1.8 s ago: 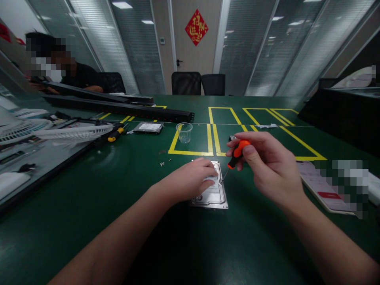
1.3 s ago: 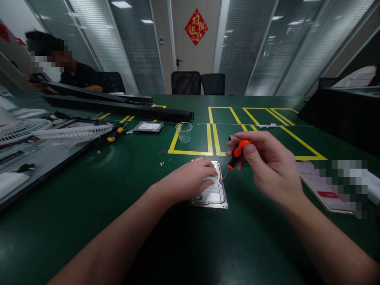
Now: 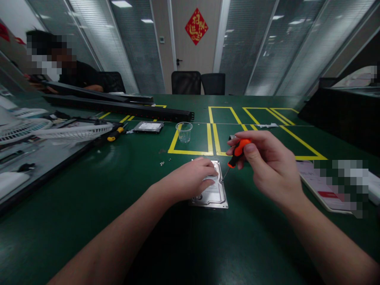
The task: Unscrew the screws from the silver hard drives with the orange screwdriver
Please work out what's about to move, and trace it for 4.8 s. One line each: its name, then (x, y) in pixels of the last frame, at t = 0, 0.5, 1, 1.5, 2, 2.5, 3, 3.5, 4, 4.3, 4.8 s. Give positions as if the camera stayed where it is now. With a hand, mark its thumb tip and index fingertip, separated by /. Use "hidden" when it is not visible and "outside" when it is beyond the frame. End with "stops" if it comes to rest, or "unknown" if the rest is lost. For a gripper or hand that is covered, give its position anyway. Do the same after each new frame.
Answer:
right hand: (243, 145)/(235, 136) (240, 145)/(236, 137) (246, 141)/(233, 134) (242, 144)/(235, 136) (235, 148)/(241, 139) (236, 148)/(240, 139) (248, 143)/(235, 134) (241, 146)/(241, 138) (235, 150)/(245, 141) (246, 144)/(238, 138) (236, 150)/(245, 141)

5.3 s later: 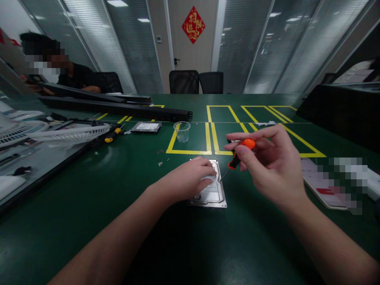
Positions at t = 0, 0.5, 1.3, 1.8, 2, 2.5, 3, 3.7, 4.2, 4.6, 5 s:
orange and black screwdriver: (239, 155) (237, 152) (237, 156) (237, 154) (238, 154) (238, 154) (237, 154) (238, 153) (224, 187) (216, 202) (217, 196)
silver hard drive: (208, 184) (208, 184) (208, 184) (208, 184) (208, 184) (208, 184) (208, 184) (208, 184) (203, 182) (204, 181) (205, 177)
left hand: (212, 181)/(217, 178) (213, 181)/(217, 178) (213, 181)/(217, 178) (213, 181)/(217, 177) (213, 181)/(217, 178) (213, 181)/(217, 177) (213, 181)/(217, 178) (213, 181)/(217, 179) (186, 154)/(188, 152) (166, 158)/(166, 158) (167, 159)/(167, 161)
right hand: (235, 146)/(247, 140) (238, 146)/(237, 139) (232, 151)/(245, 140) (236, 146)/(238, 139) (232, 150)/(242, 137) (233, 149)/(244, 140) (234, 150)/(241, 139) (236, 149)/(239, 138) (212, 194)/(213, 190) (213, 207)/(207, 200) (213, 200)/(210, 196)

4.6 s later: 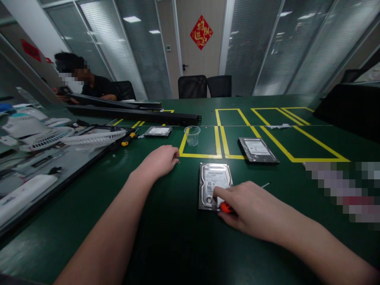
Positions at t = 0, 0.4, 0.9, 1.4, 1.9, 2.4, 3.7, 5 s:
orange and black screwdriver: (228, 207) (229, 201) (239, 188) (240, 186) (239, 187) (233, 197) (233, 198) (244, 176)
left hand: (177, 161)/(177, 161) (178, 162)/(178, 165) (189, 162)/(186, 166) (200, 193)/(205, 195) (200, 199)/(205, 200) (199, 199)/(204, 202) (204, 200)/(206, 201) (205, 199)/(206, 200)
right hand: (225, 212)/(219, 205) (225, 205)/(222, 200) (224, 193)/(227, 189) (225, 188)/(228, 187) (224, 190)/(229, 189) (224, 198)/(226, 199) (224, 197)/(229, 201) (239, 185)/(229, 174)

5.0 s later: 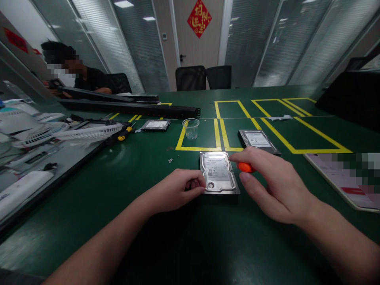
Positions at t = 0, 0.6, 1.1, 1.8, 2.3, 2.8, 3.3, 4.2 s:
orange and black screwdriver: (246, 167) (244, 168) (258, 158) (222, 164) (216, 167) (214, 167) (200, 162) (199, 161)
left hand: (205, 191)/(205, 192) (205, 191)/(205, 193) (206, 189)/(205, 190) (202, 182)/(204, 184) (202, 184)/(203, 187) stops
right hand: (240, 177)/(229, 166) (239, 177)/(228, 166) (252, 167)/(237, 149) (222, 167)/(217, 148) (215, 172)/(210, 153) (214, 169)/(209, 153) (197, 166)/(187, 148) (198, 149)/(184, 148)

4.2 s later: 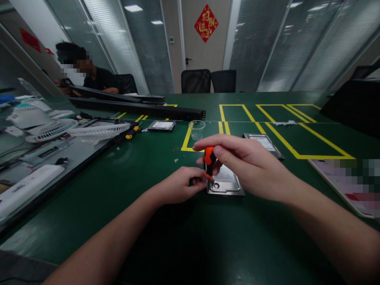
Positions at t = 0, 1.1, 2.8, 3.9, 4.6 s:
orange and black screwdriver: (210, 161) (217, 163) (214, 164) (213, 166) (217, 164)
right hand: (210, 149)/(195, 148) (199, 170)/(201, 167) (201, 172)/(211, 160) (204, 168)/(207, 161) (204, 173)/(215, 158)

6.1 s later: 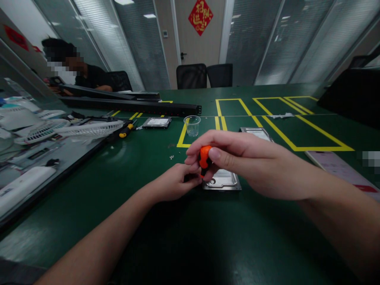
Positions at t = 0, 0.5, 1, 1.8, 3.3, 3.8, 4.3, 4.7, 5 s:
orange and black screwdriver: (205, 159) (204, 160) (206, 155) (205, 158) (252, 188) (273, 166) (268, 169) (268, 169) (283, 160)
left hand: (202, 180)/(203, 182) (203, 181)/(205, 182) (187, 160)/(188, 155) (178, 155)/(179, 157) (204, 163)/(205, 165) (232, 184)/(232, 185) (236, 187)/(236, 189) (235, 188)/(235, 189) (235, 191)/(236, 189)
right hand: (203, 155)/(192, 161) (196, 163)/(192, 162) (193, 166)/(196, 155) (195, 172)/(193, 162) (240, 189)/(227, 181) (253, 164)/(249, 163) (250, 167)/(247, 169) (250, 167)/(248, 169) (270, 163)/(258, 153)

